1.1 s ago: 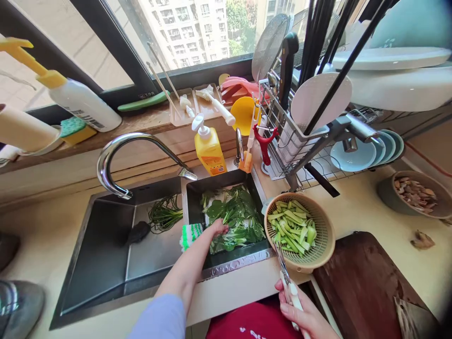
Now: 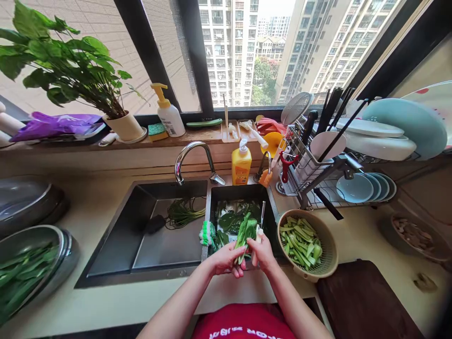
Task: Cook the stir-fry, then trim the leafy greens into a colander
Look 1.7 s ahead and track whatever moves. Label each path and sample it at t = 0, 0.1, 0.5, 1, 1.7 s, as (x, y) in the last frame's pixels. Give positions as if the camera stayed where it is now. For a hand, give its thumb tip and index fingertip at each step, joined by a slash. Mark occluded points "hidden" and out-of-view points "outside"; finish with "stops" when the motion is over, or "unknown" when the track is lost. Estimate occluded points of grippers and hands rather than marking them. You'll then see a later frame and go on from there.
white-handled kitchen scissors: (260, 229) (262, 228) (266, 229) (253, 225) (72, 276)
bunch of leafy greens: (245, 234) (245, 234) (252, 238) (240, 231) (43, 263)
left hand: (246, 248)/(247, 251) (247, 248)/(248, 252) (252, 253)/(253, 259) unknown
right hand: (247, 239)/(250, 237) (247, 238)/(251, 236) (251, 237)/(251, 236) (247, 234)/(252, 233) (73, 297)/(83, 283)

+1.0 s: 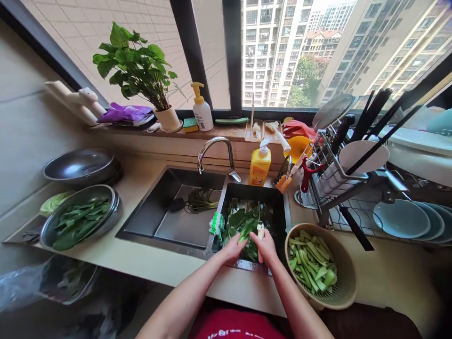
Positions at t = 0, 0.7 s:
white-handled kitchen scissors: (261, 229) (115, 228)
bunch of leafy greens: (246, 231) (101, 212)
right hand: (252, 236)/(258, 236) (113, 243)/(120, 235)

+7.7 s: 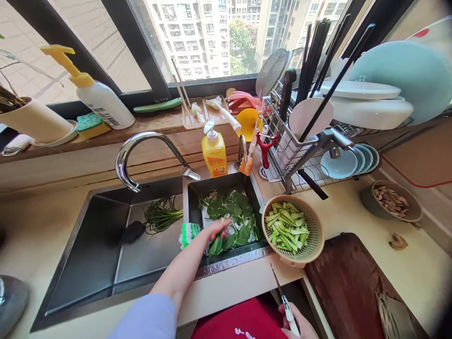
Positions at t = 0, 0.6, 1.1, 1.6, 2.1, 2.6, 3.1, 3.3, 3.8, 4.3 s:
white-handled kitchen scissors: (286, 306) (230, 232) (247, 221) (284, 221) (316, 274) (317, 275) (295, 249) (276, 242) (183, 273) outside
bunch of leafy greens: (220, 239) (215, 260) (224, 254) (257, 241) (285, 225) (288, 248) (269, 243) (246, 250) (143, 296) outside
left hand: (232, 221)/(232, 224) (235, 242)/(234, 243) (241, 243)/(239, 235) (260, 246)/(258, 246) (291, 231)/(281, 230) (307, 242)/(296, 242) (264, 224)/(265, 224) (237, 232)/(240, 231) (125, 285)/(133, 279) outside
right hand: (280, 328)/(277, 313) (236, 249)/(228, 230) (237, 236)/(241, 229) (269, 232)/(272, 225) (304, 278)/(300, 267) (307, 283)/(312, 288) (282, 258)/(285, 250) (260, 258)/(263, 250) (160, 295)/(176, 273) outside

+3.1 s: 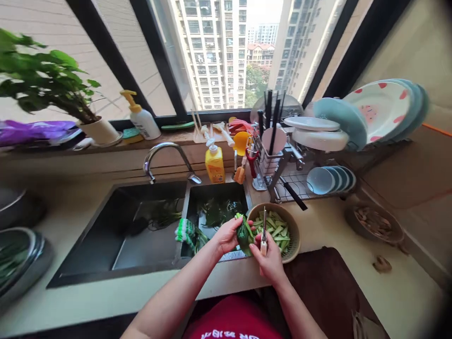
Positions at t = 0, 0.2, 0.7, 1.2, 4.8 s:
white-handled kitchen scissors: (263, 240) (249, 232) (173, 243) (38, 287) hidden
bunch of leafy greens: (244, 234) (225, 237) (142, 256) outside hidden
left hand: (243, 218)/(244, 219) (220, 222)/(223, 221) (132, 244)/(137, 244) outside (208, 227)/(207, 227)
right hand: (251, 245)/(257, 241) (234, 241)/(239, 239) (155, 253)/(168, 245) (6, 317)/(36, 301) unknown

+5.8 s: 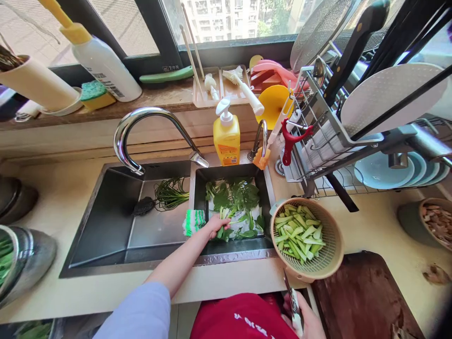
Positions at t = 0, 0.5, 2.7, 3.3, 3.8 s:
white-handled kitchen scissors: (294, 306) (247, 229) (252, 265) (288, 262) (313, 303)
bunch of leafy greens: (223, 230) (223, 250) (239, 265) (255, 280) (290, 265)
left hand: (234, 219)/(230, 221) (231, 240)/(232, 240) (239, 261)/(237, 264) (274, 264)/(271, 277) (318, 270)/(300, 265)
right hand: (280, 306)/(279, 294) (234, 233)/(242, 233) (241, 270)/(238, 269) (270, 261)/(271, 255) (301, 315)/(299, 293)

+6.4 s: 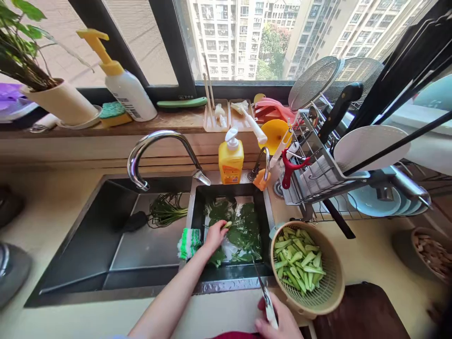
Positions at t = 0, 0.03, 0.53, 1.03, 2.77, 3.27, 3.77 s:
white-handled kitchen scissors: (264, 296) (263, 296) (240, 250) (247, 251) hidden hidden (280, 337)
leafy green stalk: (220, 242) (219, 243) (221, 264) (222, 257) outside hidden hidden
left hand: (228, 228)/(229, 226) (227, 230)/(228, 228) (223, 262)/(227, 259) (218, 252)/(225, 253) outside (234, 231)/(237, 229) (232, 230)/(232, 236)

